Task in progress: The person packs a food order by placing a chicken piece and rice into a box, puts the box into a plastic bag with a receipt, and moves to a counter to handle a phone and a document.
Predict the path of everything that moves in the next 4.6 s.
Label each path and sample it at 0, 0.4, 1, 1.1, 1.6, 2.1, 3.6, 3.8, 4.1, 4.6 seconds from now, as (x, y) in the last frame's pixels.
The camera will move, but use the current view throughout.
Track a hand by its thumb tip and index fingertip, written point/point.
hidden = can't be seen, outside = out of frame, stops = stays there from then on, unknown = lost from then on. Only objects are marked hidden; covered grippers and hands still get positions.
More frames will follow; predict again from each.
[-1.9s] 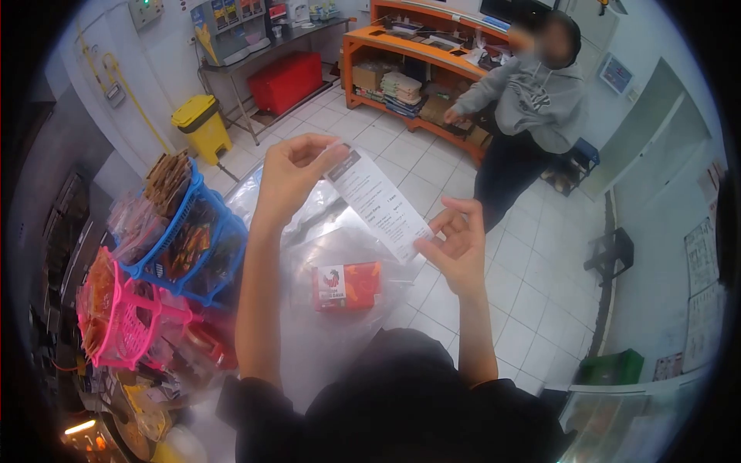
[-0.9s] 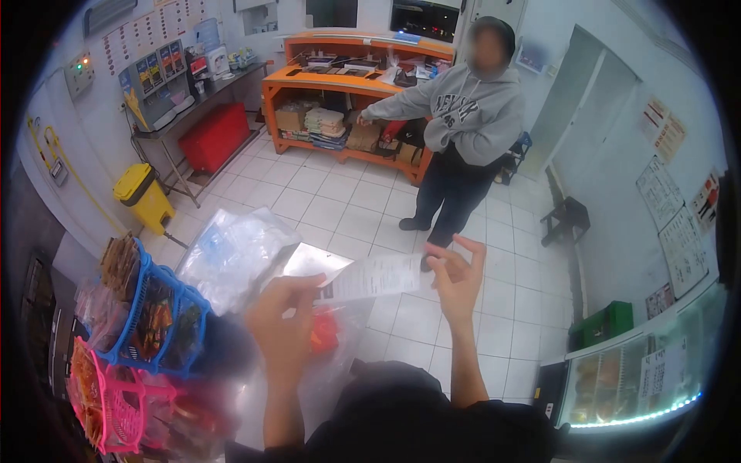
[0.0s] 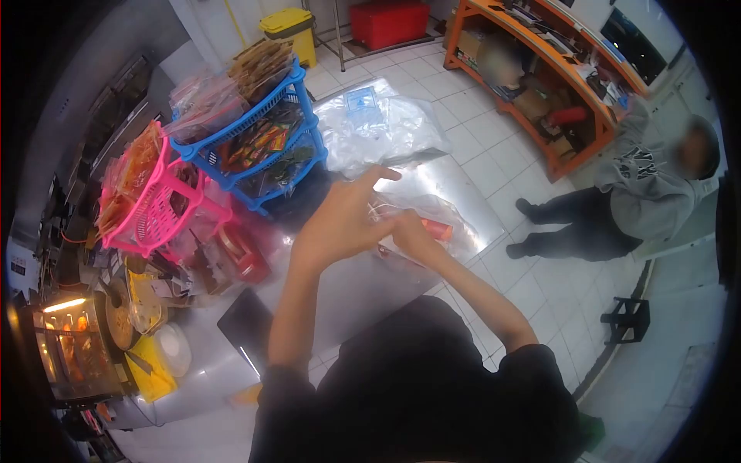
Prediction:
white paper receipt: (424, 238) (397, 238) (400, 235) (410, 232) (390, 226) (398, 232) stops
red and white food box: (424, 237) (424, 237) (424, 237) (424, 237) (419, 243) (409, 242) stops
clear plastic carrier bag: (426, 231) (410, 228) (416, 239) (419, 238) (423, 246) (411, 241) (411, 241) (411, 241) (411, 241) (421, 237)
clear disposable plastic glove: hidden hidden hidden hidden hidden hidden (370, 157) (350, 159) (339, 160) (538, 162)
left hand: (394, 217)/(389, 177) (336, 206)/(342, 203) (369, 222)/(360, 212) (391, 227)/(381, 214) (432, 225)/(419, 214) (349, 173)/(352, 174) (343, 179)/(339, 182) (322, 190)/(318, 193) (304, 185)/(302, 188) (434, 211)/(418, 178)
right hand: (389, 226)/(382, 212) (389, 219)/(385, 203) (388, 233)/(383, 210) (393, 228)/(386, 207) (417, 149)/(410, 139) (359, 149)/(353, 131) (354, 161)/(358, 154) (357, 131)/(357, 119) (360, 118)/(360, 104) (520, 148)/(534, 135)

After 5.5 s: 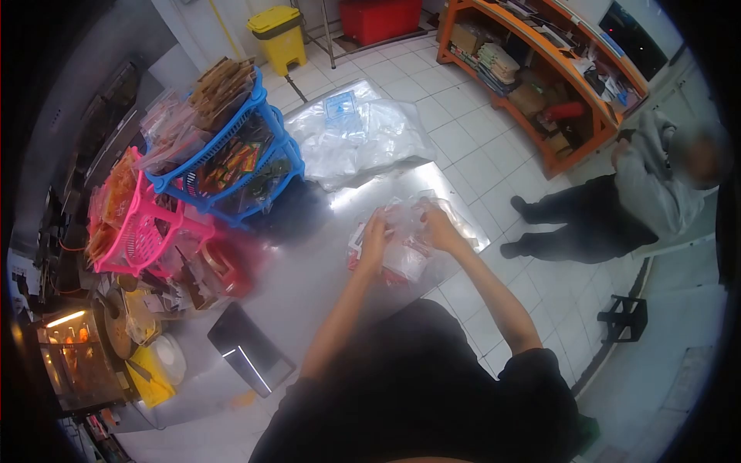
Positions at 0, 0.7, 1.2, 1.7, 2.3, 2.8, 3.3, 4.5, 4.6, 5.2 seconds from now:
white paper receipt: (373, 245) (366, 253) (366, 253) (365, 253) (372, 243) (395, 259) (391, 257) hidden hidden (276, 350)
red and white food box: (394, 256) (394, 256) (394, 256) (394, 256) (394, 256) (394, 256) (390, 256) (409, 252) (401, 243) (320, 345)
clear plastic carrier bag: (405, 243) (389, 243) (389, 237) (400, 240) (397, 241) (407, 233) (395, 235) (405, 249) (401, 240) (336, 355)
left hand: (382, 209)/(392, 204) (311, 202)/(320, 192) (338, 216)/(355, 208) (408, 242)/(404, 230) (426, 231)/(421, 223) (376, 223)/(392, 209) (401, 224)/(399, 210) (417, 246)/(392, 217) (412, 242)/(389, 217) (279, 359)/(282, 361)
right hand: (419, 223)/(416, 203) (374, 247)/(358, 229) (367, 244)/(369, 228) (468, 249)/(450, 234) (445, 250)/(414, 245) (473, 237)/(460, 210) (417, 227)/(445, 160) (372, 244)/(356, 223) (362, 249)/(356, 232) (177, 293)/(166, 281)

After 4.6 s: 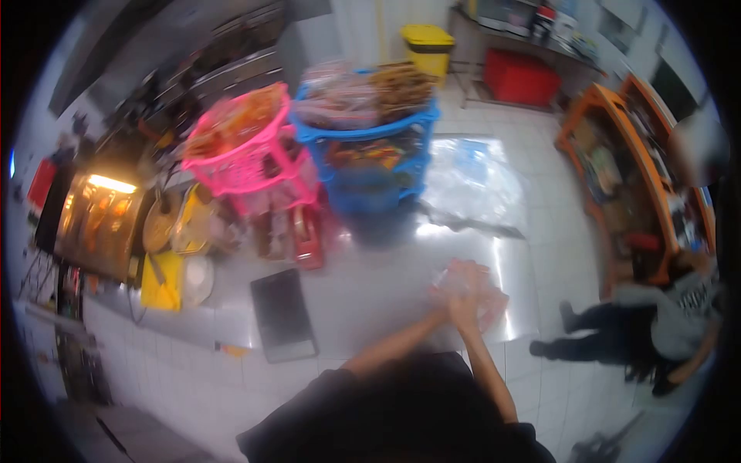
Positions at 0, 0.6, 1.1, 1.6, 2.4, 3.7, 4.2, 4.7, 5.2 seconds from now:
white paper receipt: hidden (313, 332) hidden hidden (590, 395) hidden (582, 398) (642, 394) (623, 386)
red and white food box: (470, 296) (343, 347) (318, 356) (373, 344) (562, 399) (529, 397) (574, 397) (601, 411) (603, 385)
clear plastic carrier bag: (468, 294) (325, 363) (310, 355) (380, 346) (564, 405) (541, 397) (582, 393) (610, 415) (611, 383)
thin red tie: hidden hidden hidden hidden hidden (560, 418) (616, 445) hidden hidden
left hand: (489, 300)/(480, 271) (325, 342)/(324, 344) (326, 310)/(325, 308) (431, 329)/(434, 318) (597, 411)/(608, 398) (561, 397)/(574, 385) (613, 377)/(610, 382) (622, 411)/(633, 410) (623, 372)/(634, 363)
right hand: (449, 286)/(451, 269) (260, 234)/(255, 217) (228, 230)/(229, 236) (303, 243)/(292, 223) (581, 388)/(590, 390) (561, 428)/(571, 420) (616, 443)/(625, 446) (625, 406)/(631, 401) (629, 398)/(633, 399)

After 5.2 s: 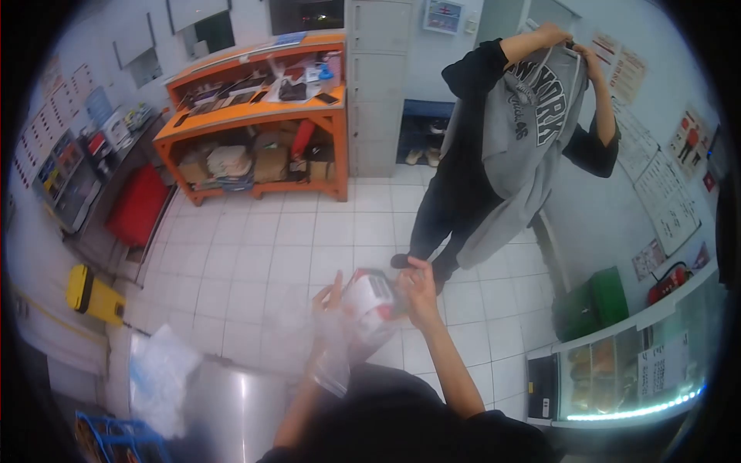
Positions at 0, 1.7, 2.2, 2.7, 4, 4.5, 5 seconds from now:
white paper receipt: (370, 293) (245, 114) (253, 108) hidden (268, 91) stops
red and white food box: (370, 308) (245, 114) (250, 110) (256, 98) (266, 93) stops
clear plastic carrier bag: (353, 322) (233, 119) (245, 111) (255, 93) stops
thin red tie: hidden (248, 91) (257, 83) (260, 91) (262, 96) stops
left hand: (346, 297)/(340, 275) (226, 106)/(229, 100) (250, 102)/(249, 104) (263, 89)/(262, 93) (260, 100)/(260, 101) stops
right hand: (399, 275)/(410, 256) (248, 91)/(248, 87) (256, 83)/(259, 79) (257, 94)/(262, 87) (264, 94)/(268, 84) stops

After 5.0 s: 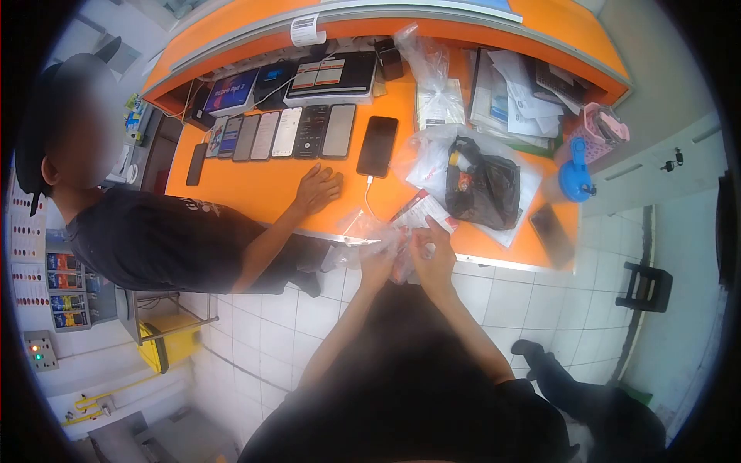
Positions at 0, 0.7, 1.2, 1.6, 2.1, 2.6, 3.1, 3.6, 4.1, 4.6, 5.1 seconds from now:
white paper receipt: (424, 215) (418, 213) (414, 219) (381, 240) (365, 214) (371, 225) (377, 236) (368, 233) (358, 230) (348, 226) (339, 226)
red and white food box: (418, 229) (412, 230) (407, 238) (379, 260) (360, 227) (359, 211) (370, 242) (356, 241) (354, 244) (331, 219) (327, 226)
clear plastic carrier bag: (394, 237) (392, 239) (401, 243) (359, 269) (348, 229) (346, 212) (356, 242) (367, 237) (366, 241) (320, 217) (314, 220)
left hand: (398, 237)/(399, 229) (408, 240)/(403, 235) (413, 244)/(403, 235) (364, 263)/(356, 262) (314, 183)/(330, 182) (317, 162)/(328, 161) (359, 253)/(359, 245) (383, 241)/(378, 221) (377, 243)/(376, 236) (327, 211)/(331, 206) (304, 195)/(305, 187)
right hand: (413, 237)/(428, 214) (419, 226)/(434, 202) (424, 239)/(430, 218) (423, 185)/(422, 168) (320, 83)/(316, 69) (326, 71)/(324, 60) (381, 194)/(377, 186) (387, 215)/(390, 206) (394, 224)/(394, 212) (409, 270)/(410, 258) (493, 303)/(497, 298)

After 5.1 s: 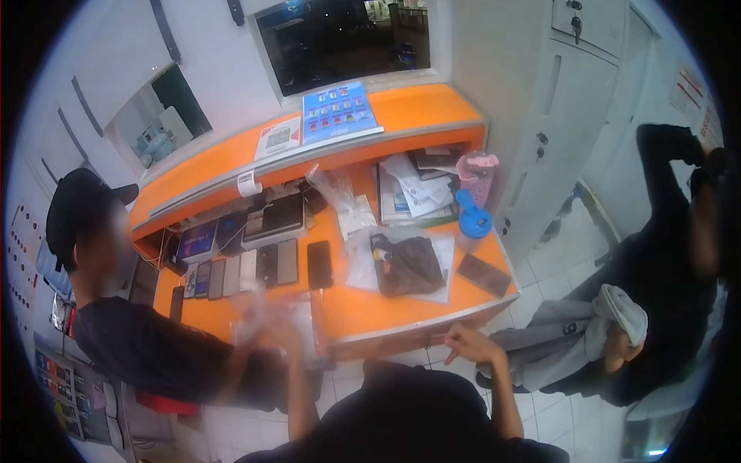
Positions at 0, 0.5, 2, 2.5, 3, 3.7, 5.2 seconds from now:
white paper receipt: (301, 326) (353, 220) (357, 181) stops
red and white food box: (292, 329) (350, 217) (357, 187) stops
clear plastic carrier bag: (280, 324) (332, 201) (355, 183) stops
left hand: (269, 307)/(269, 304) (327, 186)/(329, 194) (346, 171)/(341, 171) (361, 284)/(354, 265) (337, 304)/(340, 293) (342, 306)/(343, 301) (345, 305)/(347, 304)
right hand: (446, 342)/(448, 338) outside (444, 410)/(425, 393) (418, 297)/(425, 283) (384, 290)/(387, 276) (378, 318)/(376, 307) (378, 321)/(372, 307)

